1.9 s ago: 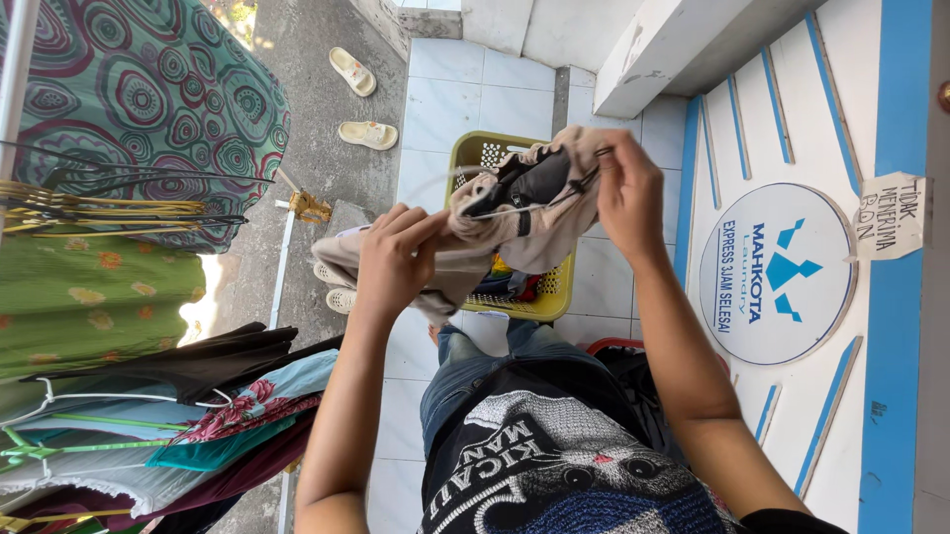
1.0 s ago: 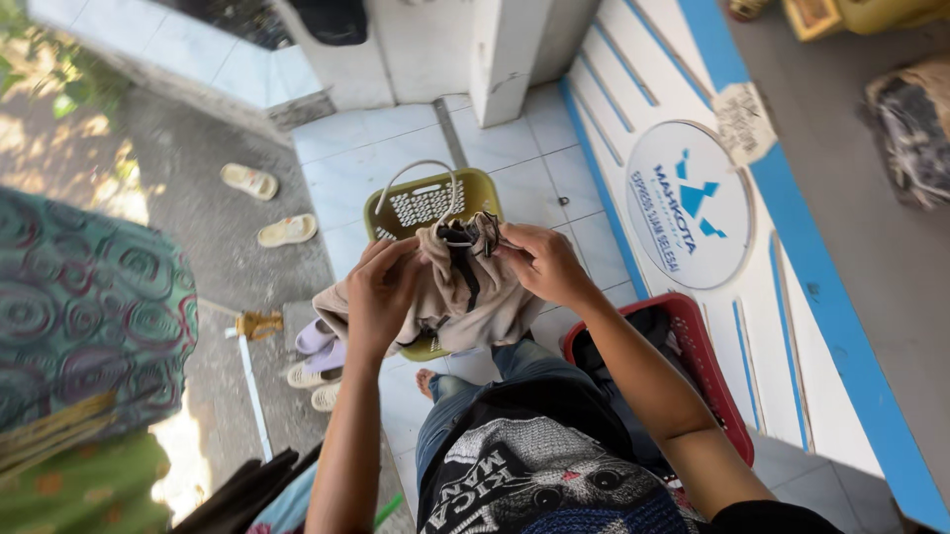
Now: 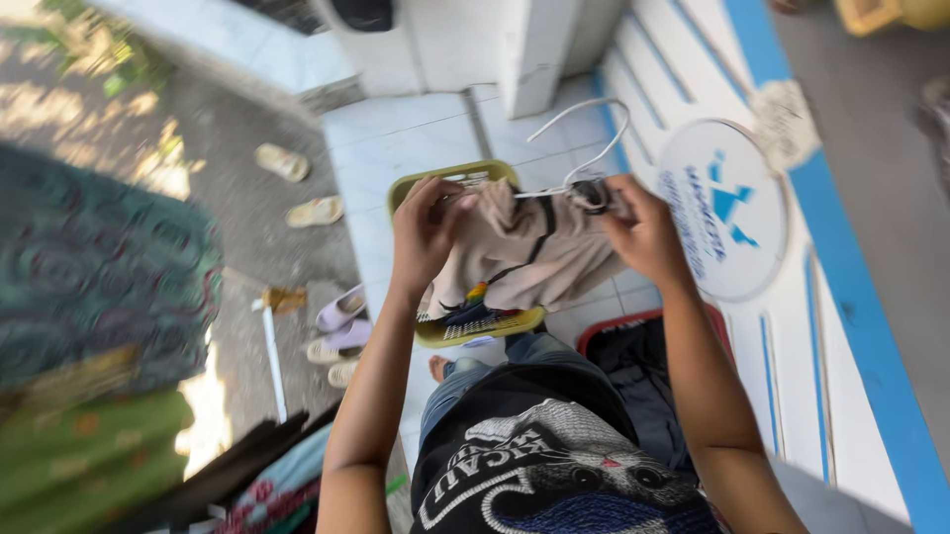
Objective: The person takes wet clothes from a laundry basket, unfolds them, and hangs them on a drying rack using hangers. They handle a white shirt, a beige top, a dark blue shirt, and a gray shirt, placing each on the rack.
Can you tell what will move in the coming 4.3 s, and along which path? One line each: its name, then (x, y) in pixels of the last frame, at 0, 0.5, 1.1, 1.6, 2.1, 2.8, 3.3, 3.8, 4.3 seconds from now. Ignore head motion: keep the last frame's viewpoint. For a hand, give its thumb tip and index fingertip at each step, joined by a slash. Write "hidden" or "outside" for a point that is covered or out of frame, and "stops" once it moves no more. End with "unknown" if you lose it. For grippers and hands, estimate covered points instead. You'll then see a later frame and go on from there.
beige shorts with black trim: (512, 249) (301, 413) outside outside outside outside outside outside (60, 516)
white wire hanger: (572, 171) (406, 237) (184, 406) outside (36, 430) (25, 456) (25, 456) (25, 456) (17, 467)
black garment on white hanger: (237, 467) (237, 467) (237, 467) outside (146, 492) (198, 458) (181, 450) (182, 441) (208, 441)
pale blue floral garment on green hanger: (275, 490) (275, 490) (275, 490) (275, 490) (275, 490) (222, 485) (236, 467) stops
left hand: (469, 207)/(461, 198) (310, 323)/(306, 304) (181, 526)/outside outside (87, 493)/(17, 518) outside outside outside outside
right hand: (601, 211)/(606, 191) (456, 241)/(437, 219) (238, 404)/(218, 406) (65, 480)/(38, 479) (94, 425)/(65, 425) (102, 480)/(103, 475) (94, 472)/(82, 461) (104, 488)/(86, 488) (74, 504)/(52, 492)

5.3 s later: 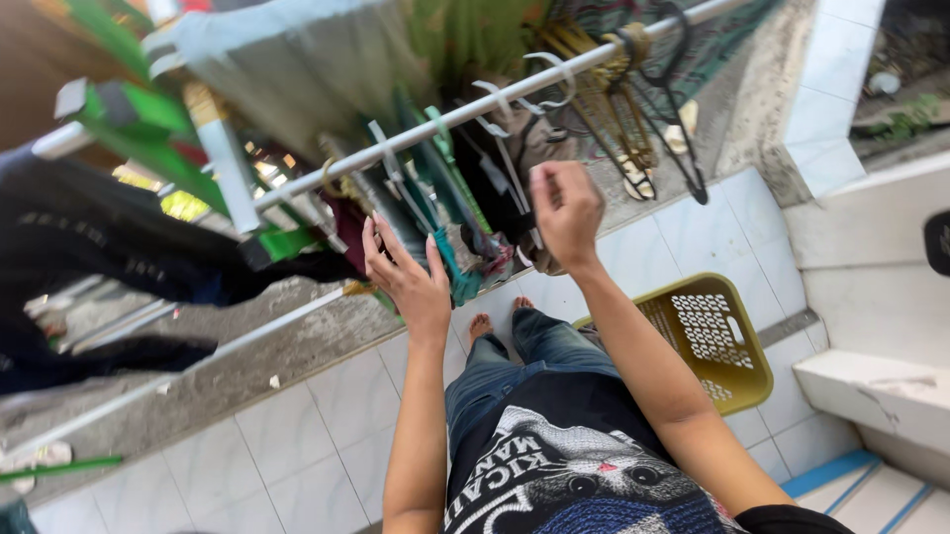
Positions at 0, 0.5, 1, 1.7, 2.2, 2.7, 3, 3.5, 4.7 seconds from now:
black plastic hanger: (671, 111) (729, 87) (777, 377) (710, 432) (682, 423) (674, 418) (672, 417) (711, 459) outside
rainbow tie-dye garment: hidden (641, 362) (641, 362) (641, 362) (641, 362) (641, 362) (628, 380) (661, 369) (820, 416)
white paper slip: (617, 377) (617, 377) (617, 377) (594, 389) (579, 397) stops
light gray garment: hidden hidden (644, 352) (644, 352) (644, 352) (644, 352) (644, 352) (673, 341) (586, 373)
left hand: (434, 242)/(382, 217) (593, 226)/(587, 180) (646, 347)/(659, 318) (646, 386)/(671, 394) (589, 408)/(589, 397) (616, 363)/(636, 343) (611, 377)/(616, 371) (649, 357)/(649, 365) (850, 361)/(864, 361)
right hand: (543, 174)/(546, 173) (737, 149)/(738, 145) (764, 432)/(774, 428) (704, 466)/(693, 460) (681, 443)/(673, 436) (670, 431)/(665, 426) (668, 432)/(661, 427) (699, 468)/(690, 455) outside

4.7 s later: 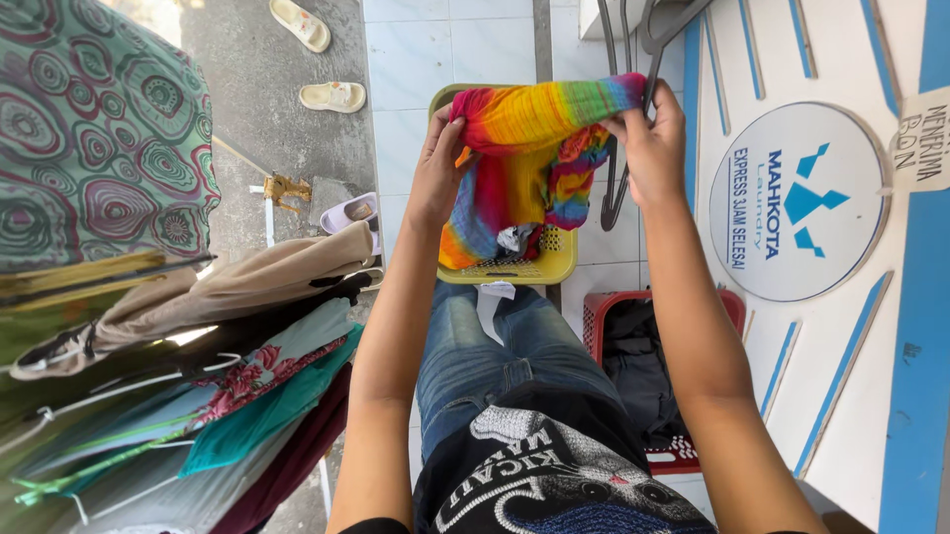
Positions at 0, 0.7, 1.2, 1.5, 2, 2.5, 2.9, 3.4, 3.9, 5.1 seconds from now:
black plastic hanger: (631, 89) (557, 178) (562, 212) (581, 206) (606, 129) (672, 40) outside (783, 101) (722, 74) (715, 140)
navy blue shorts: hidden (479, 242) (492, 257) (480, 214) (532, 170) (507, 59) (604, 189) (575, 151) (533, 188) (539, 177)
rainbow tie-dye garment: (527, 156) (496, 138) (496, 138) (496, 138) (496, 138) (496, 138) (496, 138) hidden hidden hidden
light gray garment: (512, 237) (512, 237) (512, 237) (461, 182) (452, 183) (430, 185) stops
left hand: (457, 125)/(464, 107) (472, 240)/(467, 224) (481, 251)/(477, 253) (482, 209)/(478, 218) (497, 127)/(523, 122) outside (539, 242)/(530, 152) (531, 142)/(537, 112) (457, 224)/(474, 174) (430, 80)/(441, 57)
right hand: (623, 93)/(619, 90) (551, 205)/(548, 200) (559, 236)/(554, 230) (577, 233)/(571, 226) (532, 202)/(564, 166) (640, 102)/(643, 100) (676, 84)/(669, 85) (702, 148)/(722, 145) (643, 131)/(669, 124) (660, 187)/(687, 186)

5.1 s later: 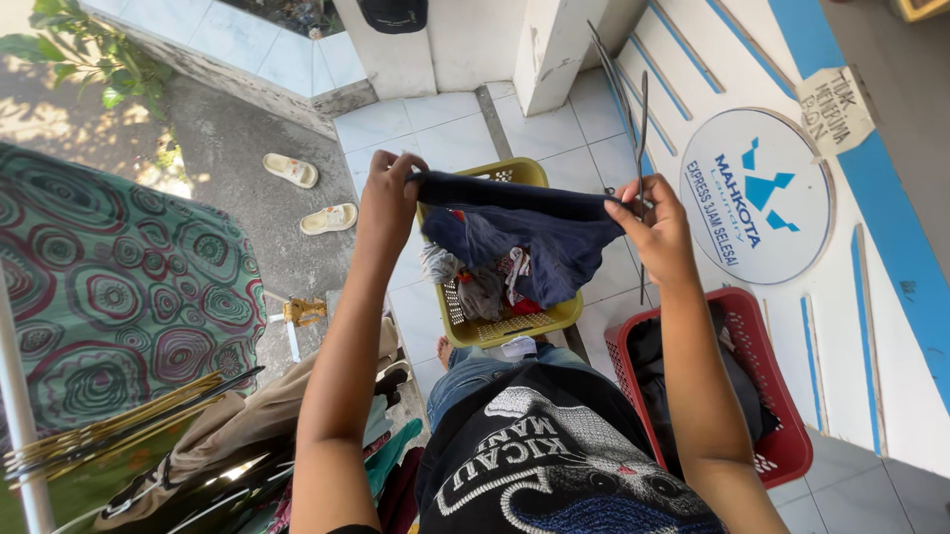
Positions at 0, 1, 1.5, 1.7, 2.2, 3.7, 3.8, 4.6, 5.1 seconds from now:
black plastic hanger: (638, 163) (602, 199) (714, 179) (560, 195) (550, 212) (504, 138) (497, 146) (473, 202) (512, 187)
navy blue shorts: (520, 230) (463, 257) (538, 212) (520, 210) (512, 219) (518, 211) (525, 216) (537, 256) (503, 247)
left hand: (415, 181)/(420, 163) (469, 180)/(471, 170) (501, 145)/(502, 137) (491, 136)/(492, 129) (456, 122)/(458, 106) (458, 193)/(440, 173) (473, 206)/(447, 166) (503, 202)/(482, 214) (515, 197)/(497, 183)
right hand: (612, 208)/(632, 201) (632, 205)/(601, 199) (724, 232)/(676, 196) (587, 232)/(563, 220) (579, 254)/(564, 246) (624, 190)/(617, 189) (641, 175)/(636, 173) (653, 184)/(656, 179) (566, 206)/(566, 187)

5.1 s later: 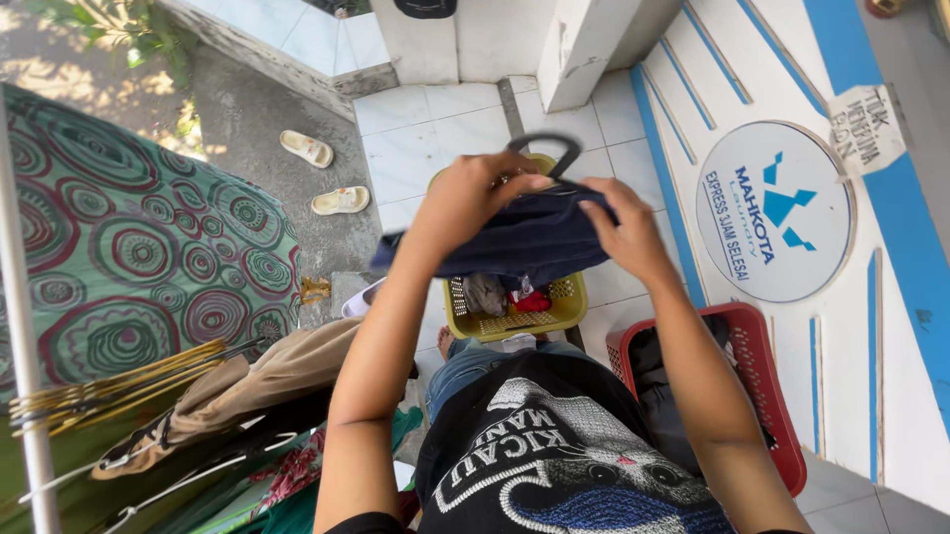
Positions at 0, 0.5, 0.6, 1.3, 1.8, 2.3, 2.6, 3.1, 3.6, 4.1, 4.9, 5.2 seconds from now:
black plastic hanger: (534, 178) (629, 119) (645, 122) (587, 205) (554, 227) (537, 233) (554, 227) (566, 219) (598, 182) (647, 134) (588, 173) (568, 154)
navy blue shorts: (520, 237) (557, 195) (558, 195) (559, 246) (532, 256) (522, 259) (517, 249) (531, 246) (577, 234) (592, 203) (541, 219) (543, 218)
left hand: (539, 187)/(521, 171) (460, 133)/(450, 139) (470, 127)/(461, 130) (482, 203)/(459, 167) (471, 173)/(460, 153) (434, 157)/(429, 134) (431, 144)/(430, 123) (454, 122)/(457, 98) (524, 169)/(519, 126) (525, 173)/(520, 154) (476, 241)/(481, 211) (489, 215)/(482, 202)
right hand: (587, 202)/(588, 182) (654, 182)/(658, 150) (656, 191)/(665, 165) (610, 205)/(600, 209) (574, 258)/(569, 239) (567, 263)/(554, 252) (569, 248)/(552, 245) (575, 240)/(557, 241) (608, 194)/(597, 182) (669, 150)/(691, 122) (667, 178)/(657, 159) (641, 196)/(643, 158)

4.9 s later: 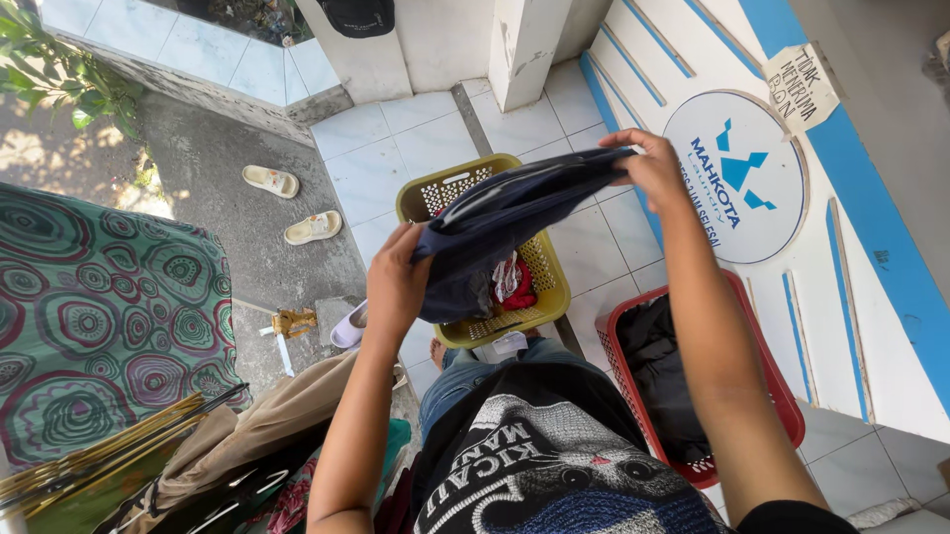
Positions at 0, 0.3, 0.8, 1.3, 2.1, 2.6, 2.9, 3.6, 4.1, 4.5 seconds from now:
black plastic hanger: (534, 171) (509, 156) (466, 154) (249, 112) (65, 262) (91, 394) (96, 386) (67, 359) (274, 221) (508, 228)
navy blue shorts: (497, 223) (496, 222) (465, 228) (309, 233) (159, 324) (181, 386) (170, 387) (144, 379) (278, 278) (464, 273)
left hand: (433, 255)/(433, 225) (440, 229)/(432, 217) (386, 217)/(374, 208) (108, 299)/(69, 283) (22, 497)/outside (38, 492)/outside (43, 487)/outside (53, 475)/outside (213, 326)/(139, 311) (381, 236)/(375, 232)
right hand: (614, 163)/(602, 145) (588, 185)/(584, 148) (531, 171)/(530, 165) (332, 113)/(347, 118) (141, 252)/(162, 246) (135, 366)/(145, 356) (148, 371)/(157, 359) (127, 331)/(118, 325) (310, 218)/(308, 211) (500, 227)/(492, 227)

